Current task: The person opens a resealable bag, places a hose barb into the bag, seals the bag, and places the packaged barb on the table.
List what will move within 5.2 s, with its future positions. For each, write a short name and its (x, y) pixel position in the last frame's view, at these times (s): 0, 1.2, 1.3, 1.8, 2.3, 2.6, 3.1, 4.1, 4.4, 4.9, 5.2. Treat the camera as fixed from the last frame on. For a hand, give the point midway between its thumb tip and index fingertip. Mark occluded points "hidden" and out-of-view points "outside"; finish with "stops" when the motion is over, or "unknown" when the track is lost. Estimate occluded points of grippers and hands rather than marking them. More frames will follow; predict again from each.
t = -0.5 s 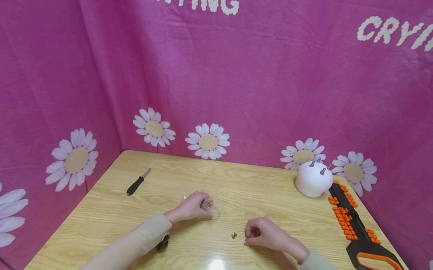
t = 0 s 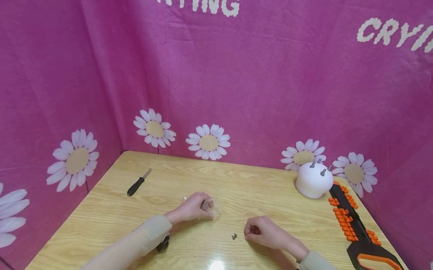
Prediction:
small metal hose barb: (235, 235) (235, 235) (235, 235) (235, 235) (235, 235) (234, 234) (233, 226) hidden hidden hidden hidden
right hand: (247, 232) (219, 202) (221, 203) (235, 223) (237, 232) (236, 230) (235, 221) (226, 207) (233, 219) (234, 230) (234, 230)

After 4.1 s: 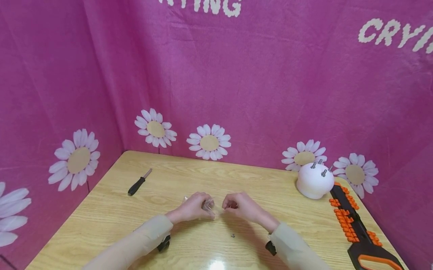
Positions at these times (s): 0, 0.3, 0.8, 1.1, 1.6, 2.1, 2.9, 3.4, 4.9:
clear resealable plastic bag: (210, 207) (212, 208) (212, 207) (211, 208) (211, 208) (211, 207) (211, 207) (210, 207) (203, 214)
small metal hose barb: (233, 236) (233, 236) (232, 236) (232, 236) (230, 222) hidden hidden hidden hidden
left hand: (217, 209) (216, 209) (215, 209) (215, 210) (216, 210) (217, 209) (217, 209) (218, 208) (215, 187)
right hand: (227, 207) (233, 219) (235, 231) (235, 230) (233, 218) (222, 203) (225, 207) (222, 210) (226, 200)

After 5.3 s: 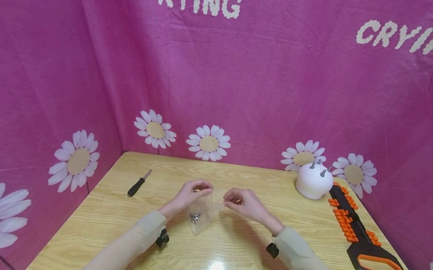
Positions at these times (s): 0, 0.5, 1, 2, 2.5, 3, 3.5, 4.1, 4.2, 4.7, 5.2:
clear resealable plastic bag: (204, 214) (212, 211) (223, 206) (224, 207) stops
right hand: (226, 199) (233, 192) (241, 186) (241, 190) (237, 190) (231, 190) (228, 190) (225, 191) (225, 191) (227, 191) (234, 193)

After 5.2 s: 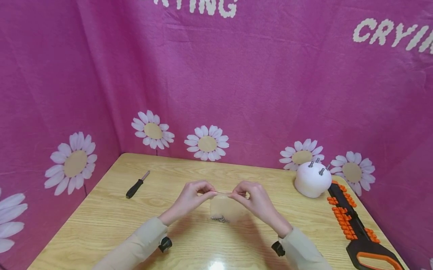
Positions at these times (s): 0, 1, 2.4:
clear resealable plastic bag: (225, 208) (227, 208) (229, 221)
right hand: (233, 193) (242, 193) (246, 196)

